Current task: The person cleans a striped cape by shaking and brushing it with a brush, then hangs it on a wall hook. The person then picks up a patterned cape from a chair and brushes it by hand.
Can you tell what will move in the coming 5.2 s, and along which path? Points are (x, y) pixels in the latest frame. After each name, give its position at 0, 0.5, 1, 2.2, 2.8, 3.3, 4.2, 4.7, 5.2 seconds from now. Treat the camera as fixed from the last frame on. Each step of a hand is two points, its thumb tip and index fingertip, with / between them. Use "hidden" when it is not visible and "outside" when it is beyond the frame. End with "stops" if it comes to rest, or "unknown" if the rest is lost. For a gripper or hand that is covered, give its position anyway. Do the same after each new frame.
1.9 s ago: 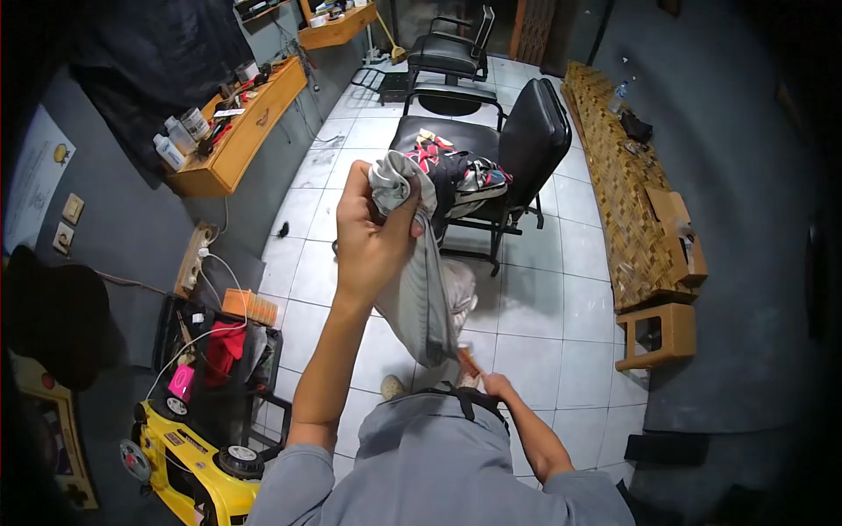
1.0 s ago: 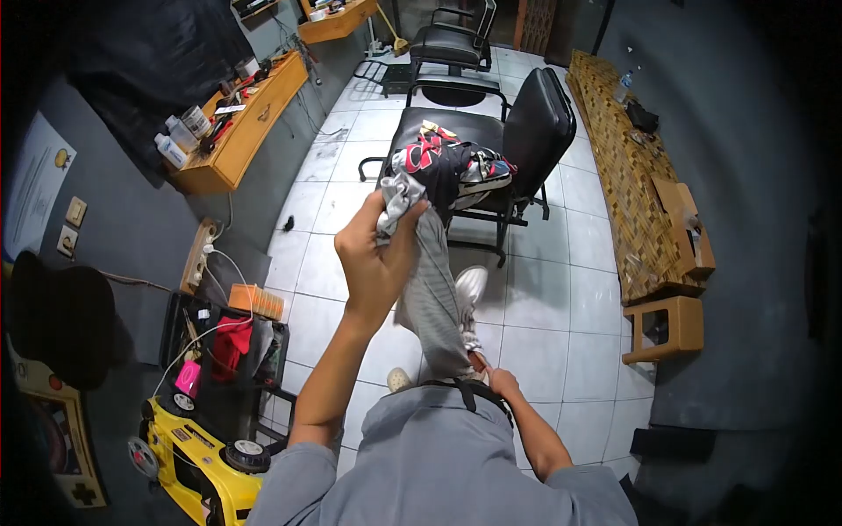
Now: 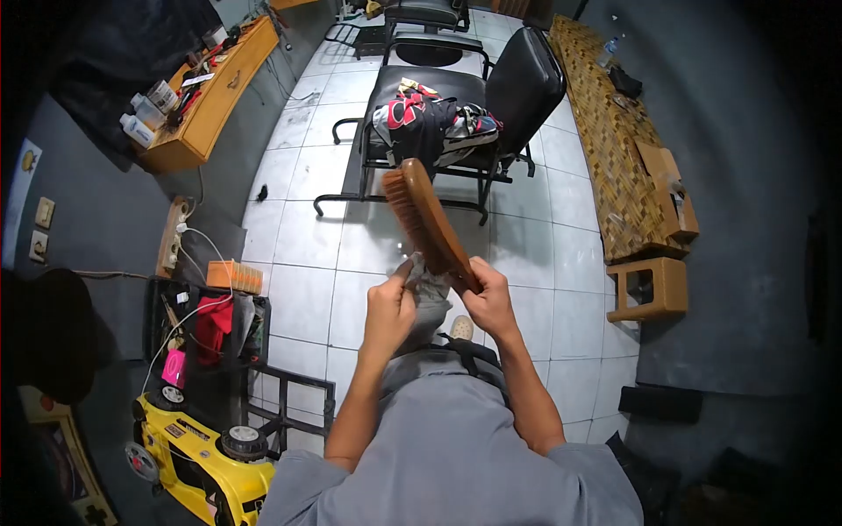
white striped cape: (428, 300) (430, 302) (438, 307) (412, 251) (535, 287) (489, 270) (457, 318) (542, 305) (473, 227)
wooden brush: (428, 224) (471, 208) (466, 223) (533, 171) (692, 253) (564, 252) (524, 287) (686, 242) (652, 226)
left hand: (405, 289)/(414, 263) (406, 294)/(407, 288) (392, 279)/(418, 259) (258, 210)/(260, 205) (469, 280)/(477, 268) (393, 191)/(403, 180) (402, 337)/(393, 315) (426, 309)/(434, 302) (308, 210)/(311, 188)
right hand: (457, 280)/(455, 271) (464, 270)/(459, 257) (439, 309)/(424, 290) (573, 230)/(571, 201) (621, 277)/(618, 268) (594, 289)/(594, 271) (538, 330)/(534, 326) (627, 290)/(626, 270) (622, 250)/(625, 243)

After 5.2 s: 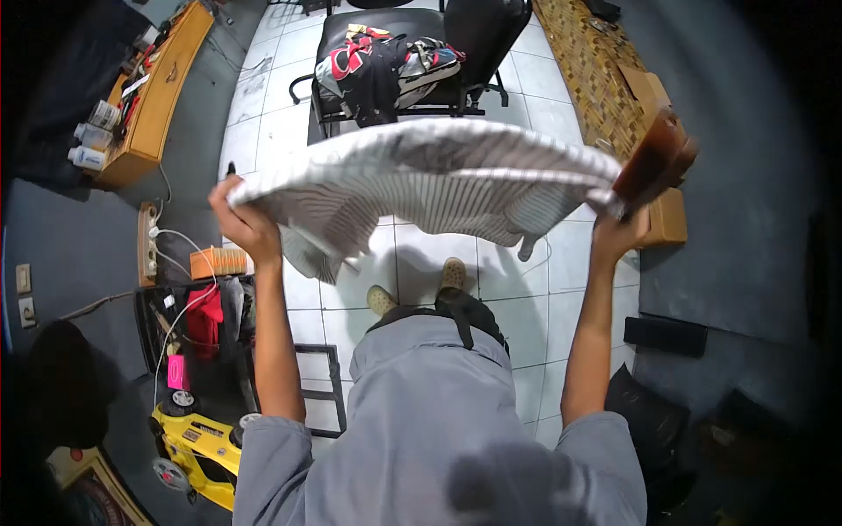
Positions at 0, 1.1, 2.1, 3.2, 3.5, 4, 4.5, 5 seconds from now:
white striped cape: (421, 184) (405, 236) (407, 286) (418, 324) (407, 274) (407, 265) (395, 243) (413, 234)
wooden brush: (651, 164) (480, 281) (497, 264) (425, 284) (434, 219) (481, 300) (545, 134) (490, 297)
left hand: (238, 201)/(235, 178) (335, 340)/(337, 333) (324, 343)/(324, 325) (370, 339)/(376, 326) (324, 245)/(320, 234) (343, 338)/(333, 332) (259, 221)/(255, 203) (344, 356)/(347, 349)
right hand: (616, 193)/(619, 184) (512, 306)/(512, 299) (512, 299)/(506, 294) (468, 312)/(459, 308) (476, 254)/(470, 232) (513, 333)/(515, 323) (546, 183)/(548, 158) (506, 333)/(509, 332)

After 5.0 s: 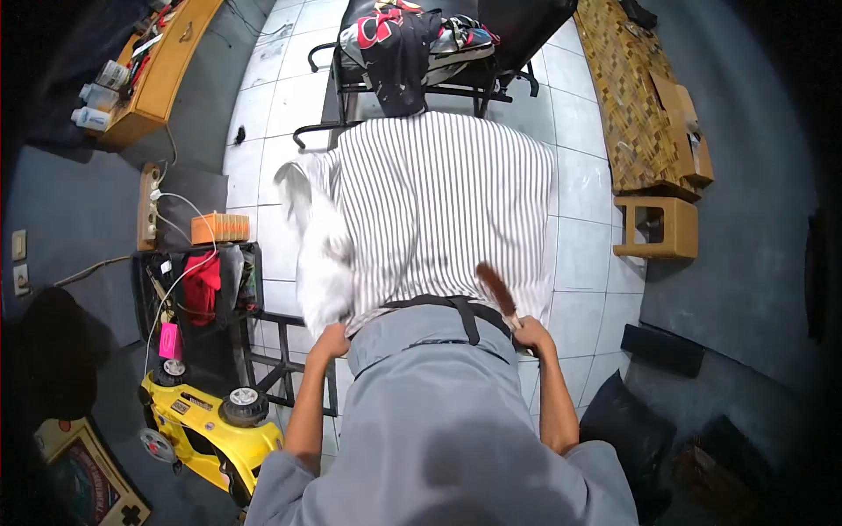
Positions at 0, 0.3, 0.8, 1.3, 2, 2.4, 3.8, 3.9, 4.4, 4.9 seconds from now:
white striped cape: (428, 217) (435, 252) (430, 280) (425, 279) (430, 239) (410, 230) (348, 267) (349, 280) (449, 360) (586, 464)
wooden brush: (500, 292) (539, 262) (521, 313) (500, 270) (558, 209) (519, 208) (455, 260) (436, 270) (559, 358) (620, 494)
left hand: (343, 338)/(347, 331) (330, 320)/(333, 305) (359, 349)/(365, 349) (351, 327)/(351, 328) (316, 244)/(321, 244) (431, 272)/(448, 276) (380, 324)/(385, 320) (386, 352)/(393, 352) (476, 409)/(471, 401) (576, 436)/(593, 436)
right hand: (513, 331)/(516, 330) (534, 316)/(532, 318) (512, 338)/(506, 343) (506, 308)/(512, 313) (535, 253)/(538, 253) (473, 263)/(474, 259) (422, 309)/(421, 293) (417, 328)/(414, 290) (507, 384)/(506, 374) (606, 484)/(604, 477)

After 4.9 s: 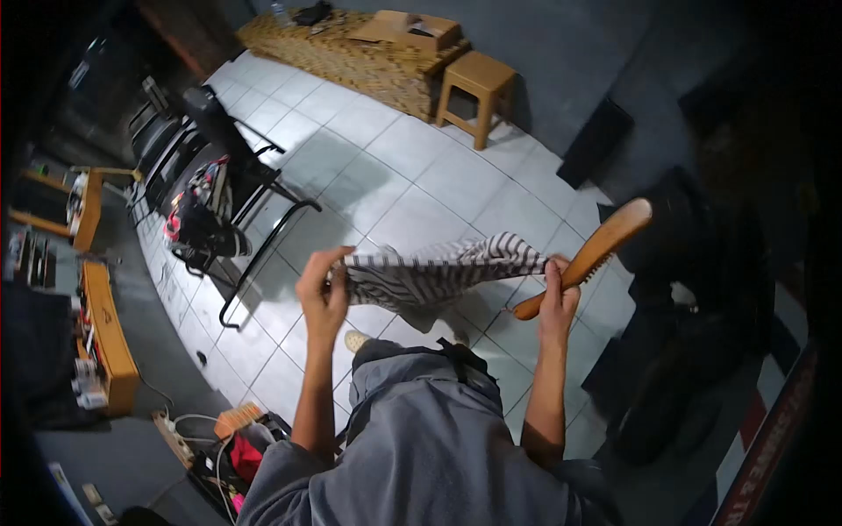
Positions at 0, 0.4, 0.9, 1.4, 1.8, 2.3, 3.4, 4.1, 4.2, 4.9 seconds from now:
white striped cape: (441, 276) (502, 230) (509, 200) (487, 192) (495, 191) (499, 214) (494, 272) (623, 291) (639, 290) (703, 197)
wooden brush: (596, 250) (632, 238) (614, 241) (609, 269) (650, 292) (573, 296) (555, 364) (691, 406) (700, 400) (760, 282)
left hand: (342, 268)/(349, 251) (416, 150)/(430, 138) (452, 112)/(458, 104) (431, 117)/(443, 103) (435, 96)/(443, 92) (461, 98)/(468, 98) (403, 205)/(412, 210) (583, 178)/(574, 183) (597, 190)/(594, 188) (665, 131)/(660, 134)
right hand: (555, 264)/(547, 263) (596, 271)/(599, 270) (596, 288)/(609, 287) (569, 312)/(580, 321) (595, 306)/(600, 330) (547, 345)/(560, 345) (516, 385)/(522, 371) (668, 381)/(658, 387) (680, 376)/(669, 376) (741, 266)/(738, 270)

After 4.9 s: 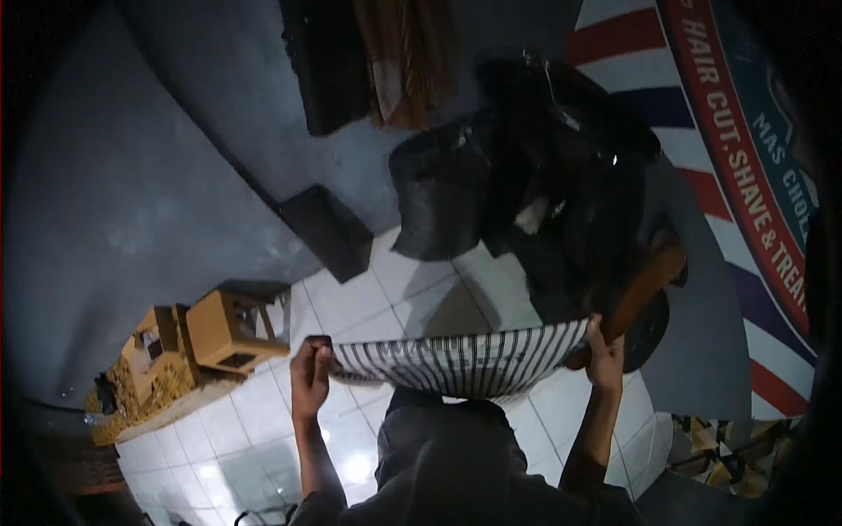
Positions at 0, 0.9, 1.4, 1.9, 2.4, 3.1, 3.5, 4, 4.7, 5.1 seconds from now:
white striped cape: (458, 362) (458, 245) (482, 136) (442, 61) outside outside outside outside outside (432, 19)
wooden brush: (638, 292) (472, 171) (499, 82) outside outside hidden hidden hidden outside outside
left hand: (328, 349)/(332, 354) (387, 239)/(396, 228) (464, 58)/(474, 56) outside outside unknown
right hand: (592, 321)/(592, 326) (502, 188)/(489, 188) (534, 81)/(517, 81) outside outside unknown

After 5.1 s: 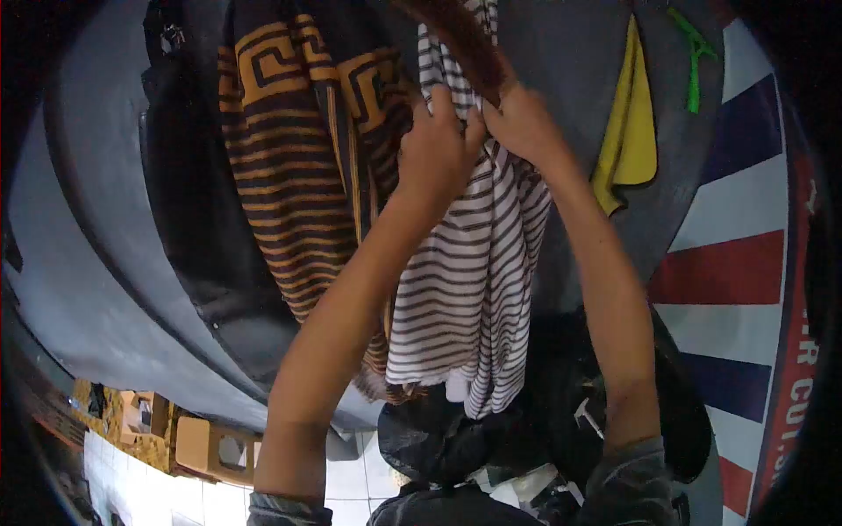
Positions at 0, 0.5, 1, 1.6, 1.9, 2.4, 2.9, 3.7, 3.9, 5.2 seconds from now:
white striped cape: (471, 250) (491, 283) (468, 262) (495, 250) (495, 250) (495, 250) (495, 250) hidden hidden hidden
wooden brush: (467, 46) (495, 137) (488, 215) (439, 413) (448, 432) (419, 472) outside hidden hidden hidden
left hand: (483, 122)/(443, 99) (486, 259)/(466, 222) (461, 338)/(456, 306) (451, 435)/(447, 429) (438, 461)/(434, 458) (425, 514)/(427, 508) outside unknown
right hand: (483, 97)/(492, 49) (494, 192)/(519, 145) (497, 259)/(508, 230) (471, 425)/(476, 406) (460, 455)/(464, 449) (437, 502)/(436, 502) outside unknown

